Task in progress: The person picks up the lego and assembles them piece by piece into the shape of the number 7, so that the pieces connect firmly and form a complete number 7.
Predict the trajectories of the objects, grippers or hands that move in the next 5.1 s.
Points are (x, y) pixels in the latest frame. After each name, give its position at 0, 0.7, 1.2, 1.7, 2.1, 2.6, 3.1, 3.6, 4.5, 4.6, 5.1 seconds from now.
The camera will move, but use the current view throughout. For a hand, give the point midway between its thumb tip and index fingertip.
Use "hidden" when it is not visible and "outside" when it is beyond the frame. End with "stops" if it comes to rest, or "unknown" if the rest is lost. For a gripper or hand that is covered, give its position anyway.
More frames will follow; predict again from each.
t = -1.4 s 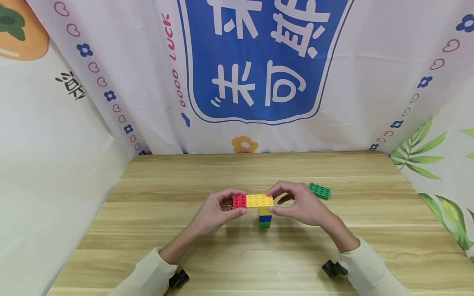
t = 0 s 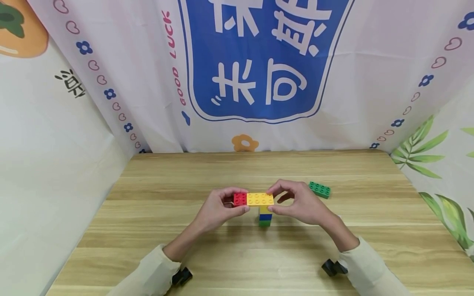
long green lego brick: (320, 190) (320, 190) (320, 190) (320, 190) (320, 190) (320, 190) (320, 190) (318, 191) (305, 185) (303, 186) (296, 186)
right hand: (260, 202) (260, 202) (275, 197) (296, 192) (307, 189) (313, 188) (314, 191) (314, 193) (304, 188) (303, 188) (296, 188)

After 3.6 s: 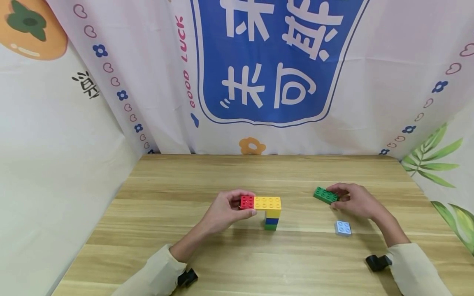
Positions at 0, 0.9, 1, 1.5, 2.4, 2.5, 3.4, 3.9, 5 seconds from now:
long green lego brick: (326, 196) (313, 189) (312, 190) (305, 189) (281, 185) (278, 185) (264, 192) (259, 196) (256, 199)
right hand: (321, 198) (312, 192) (310, 192) (303, 192) (280, 187) (277, 188) (263, 193) (258, 197) (255, 200)

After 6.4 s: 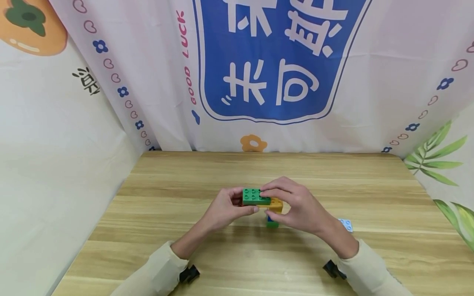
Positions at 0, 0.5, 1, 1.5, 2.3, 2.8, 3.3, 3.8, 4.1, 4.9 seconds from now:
right hand: (257, 205) (255, 203) (254, 203) (255, 202) (255, 204) (255, 203) (255, 204) (255, 203) (255, 203) (283, 197)

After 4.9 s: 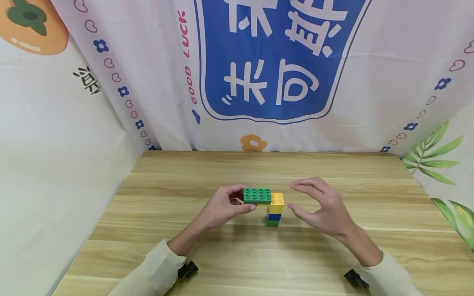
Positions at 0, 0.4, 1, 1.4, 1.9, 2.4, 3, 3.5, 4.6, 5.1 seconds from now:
small light blue lego brick: (343, 224) (343, 224) (343, 224) (343, 224) (343, 224) (344, 224) (340, 221) (325, 212) (313, 196) (303, 192)
right hand: (284, 195) (305, 196) (324, 204) (331, 211) (335, 221) (335, 224) (332, 222) (317, 213) (305, 197) (295, 192)

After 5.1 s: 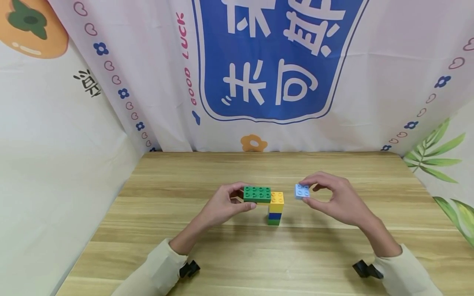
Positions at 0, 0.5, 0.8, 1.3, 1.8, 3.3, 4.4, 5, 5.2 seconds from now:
small light blue lego brick: (302, 192) (292, 189) (288, 189) (282, 191) (279, 193) (278, 196) (279, 194) (280, 192) (279, 190)
right hand: (295, 192) (285, 190) (280, 190) (274, 192) (271, 195) (271, 200) (274, 199) (275, 193) (274, 191)

